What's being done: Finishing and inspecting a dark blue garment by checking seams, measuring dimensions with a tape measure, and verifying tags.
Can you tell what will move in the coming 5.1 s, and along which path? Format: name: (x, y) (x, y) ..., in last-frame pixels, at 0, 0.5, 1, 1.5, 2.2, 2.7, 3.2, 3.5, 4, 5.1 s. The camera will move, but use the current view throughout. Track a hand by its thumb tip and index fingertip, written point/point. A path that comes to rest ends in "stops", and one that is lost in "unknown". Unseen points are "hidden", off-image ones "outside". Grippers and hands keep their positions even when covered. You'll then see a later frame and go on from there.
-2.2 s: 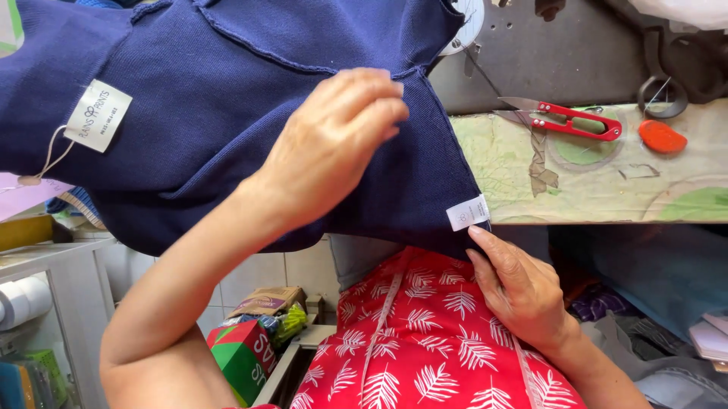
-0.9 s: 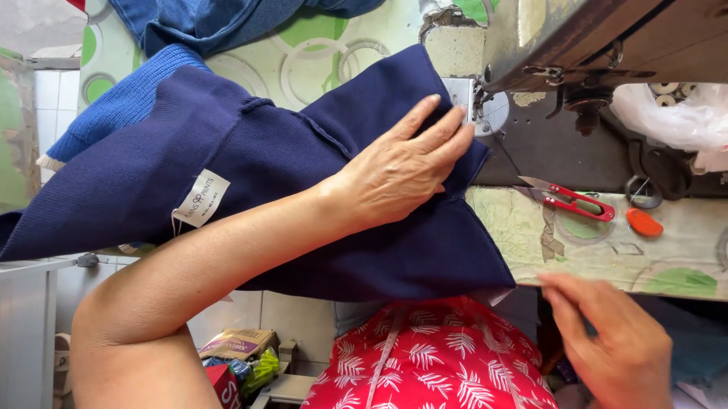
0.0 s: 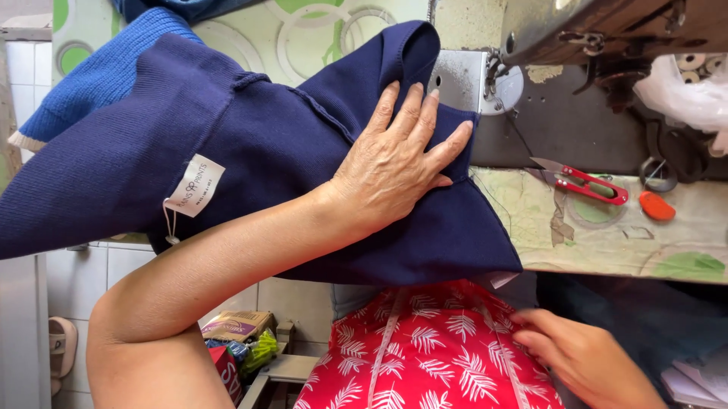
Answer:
dark blue garment: (296, 165) (297, 171) (289, 178) (289, 178) (289, 178) (289, 178) (289, 178) (289, 178) (289, 178) (284, 164)
pink tape measure: (384, 341) (485, 310) (532, 291) (499, 265) (382, 335) (455, 366) (475, 301) (474, 300) (495, 286) (541, 251)
left hand: (451, 181)/(465, 120) (454, 234)/(467, 164) (452, 294)/(440, 295) (476, 268)/(460, 267) outside (365, 373)/(370, 366) (443, 329)/(442, 323) (381, 327)/(378, 316) (451, 292)/(440, 286) (493, 246)/(474, 201)
right hand: (520, 337)/(512, 321) (499, 338)/(482, 322) (649, 306)/(638, 290) (516, 289)/(507, 249) (492, 363)/(459, 330) (559, 402)/(535, 403) (509, 331)/(496, 306) (581, 300)/(565, 287) (508, 316)/(491, 267) (513, 185)/(504, 180)

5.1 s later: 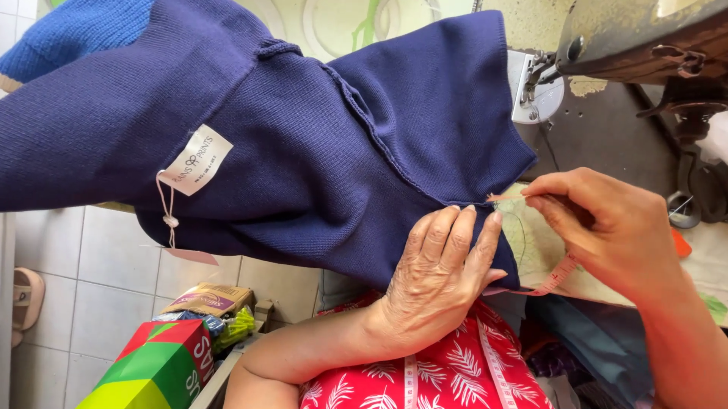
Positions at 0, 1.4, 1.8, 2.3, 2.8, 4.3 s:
pink tape measure: (555, 276) (571, 245) (574, 246) (576, 245) (524, 213) (499, 223)
orange tailor's chalk: (681, 244) (681, 244) (667, 239) (659, 246) (561, 231) (646, 166)
left hand: (509, 265)/(496, 216) (502, 267)/(497, 224) (499, 266)/(496, 227) (500, 267)/(497, 228) (496, 265)/(495, 228) (482, 248)/(478, 248)
right hand: (536, 204)/(527, 197) (653, 225)/(659, 207) (671, 250)/(684, 231) (652, 255)/(682, 247) (556, 240)/(568, 219) (528, 236)/(518, 214)

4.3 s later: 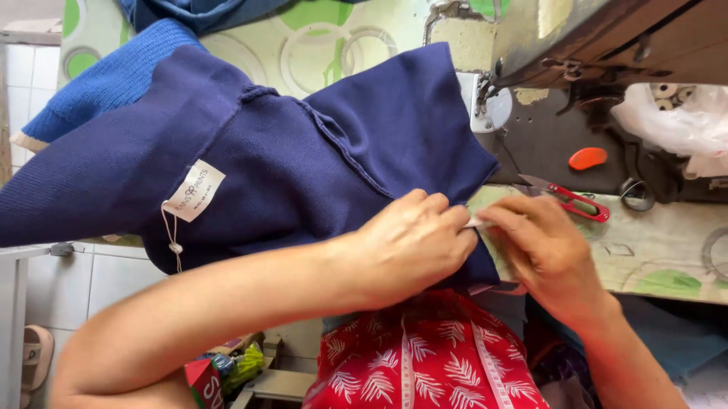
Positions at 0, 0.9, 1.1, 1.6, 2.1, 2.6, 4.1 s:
dark blue garment: (284, 176) (278, 161) (278, 159) (283, 157) (318, 160) (322, 148) (322, 135)
pink tape measure: (478, 225) (407, 336) stops
left hand: (457, 245)/(454, 247) (451, 203)/(464, 143) (453, 207)/(465, 142) (445, 196)/(467, 145) (470, 180)/(474, 120) (468, 159)/(479, 122) (462, 150)/(479, 118)
right hand: (496, 230)/(484, 211) (526, 124)/(523, 109) (513, 121)/(505, 112) (462, 249)/(448, 211) (523, 215)/(502, 184) (506, 162)/(484, 139) (511, 153)/(485, 129)

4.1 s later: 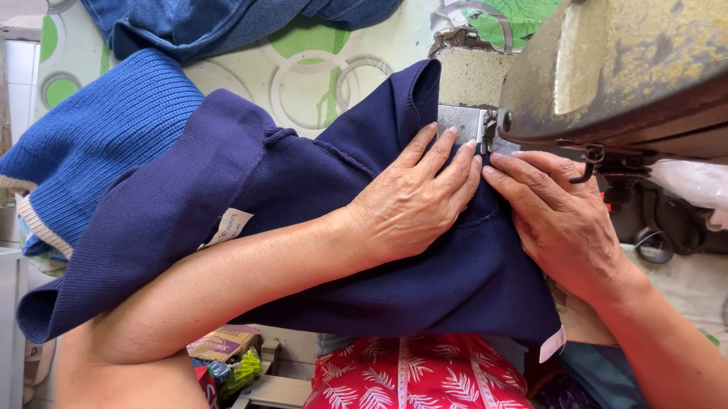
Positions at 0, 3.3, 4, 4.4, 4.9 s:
dark blue garment: (301, 193) (305, 227) stops
left hand: (460, 194)/(480, 160) (524, 190)/(517, 201) (599, 194)/(603, 199) (461, 361)/(442, 371) (561, 229)/(572, 216)
right hand: (513, 197)/(486, 171) outside (639, 299)/(619, 295) (543, 251)/(517, 212) (365, 407)/(369, 400)

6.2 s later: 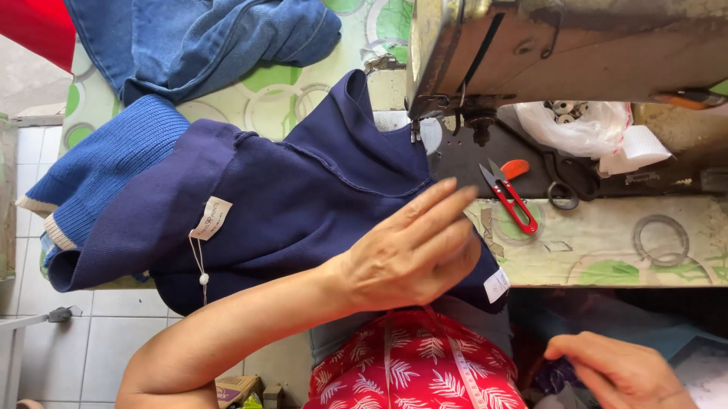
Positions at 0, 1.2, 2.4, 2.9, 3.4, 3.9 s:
dark blue garment: (290, 210) (280, 225) (285, 181) stops
left hand: (473, 244)/(470, 244) (409, 228)/(396, 249) (400, 137)/(394, 153) (409, 122)/(409, 126) (407, 125)/(401, 129) (406, 128)/(401, 131)
right hand: (576, 362)/(550, 352) (517, 196)/(510, 185) (514, 179)/(506, 162) (437, 123)/(444, 122) (429, 128)/(434, 114) (430, 131)/(429, 117)

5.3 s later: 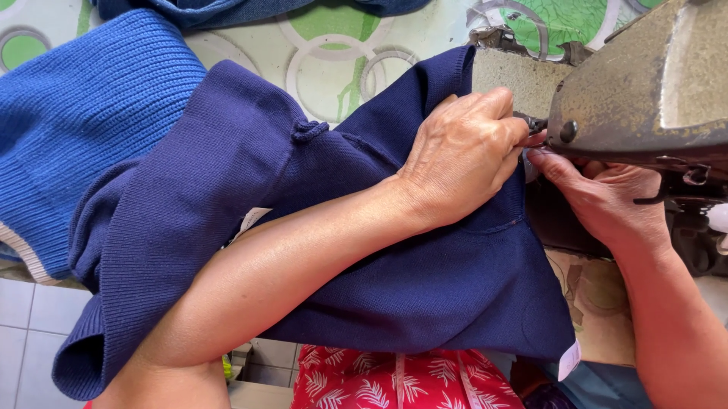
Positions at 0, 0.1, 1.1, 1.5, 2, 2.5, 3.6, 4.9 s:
left hand: (521, 143)/(505, 150) (519, 146)/(506, 149) (522, 136)/(523, 129) (525, 195)/(507, 183) (519, 205)/(521, 191) (518, 206)/(526, 185) (518, 209)/(545, 183) (517, 208)/(544, 184)
right hand: (535, 149)/(544, 133) (533, 150)/(543, 131) (648, 170)/(662, 156) (537, 153)/(547, 143) (553, 168)/(545, 155) (549, 183)/(530, 166) (585, 200)/(537, 150) unknown

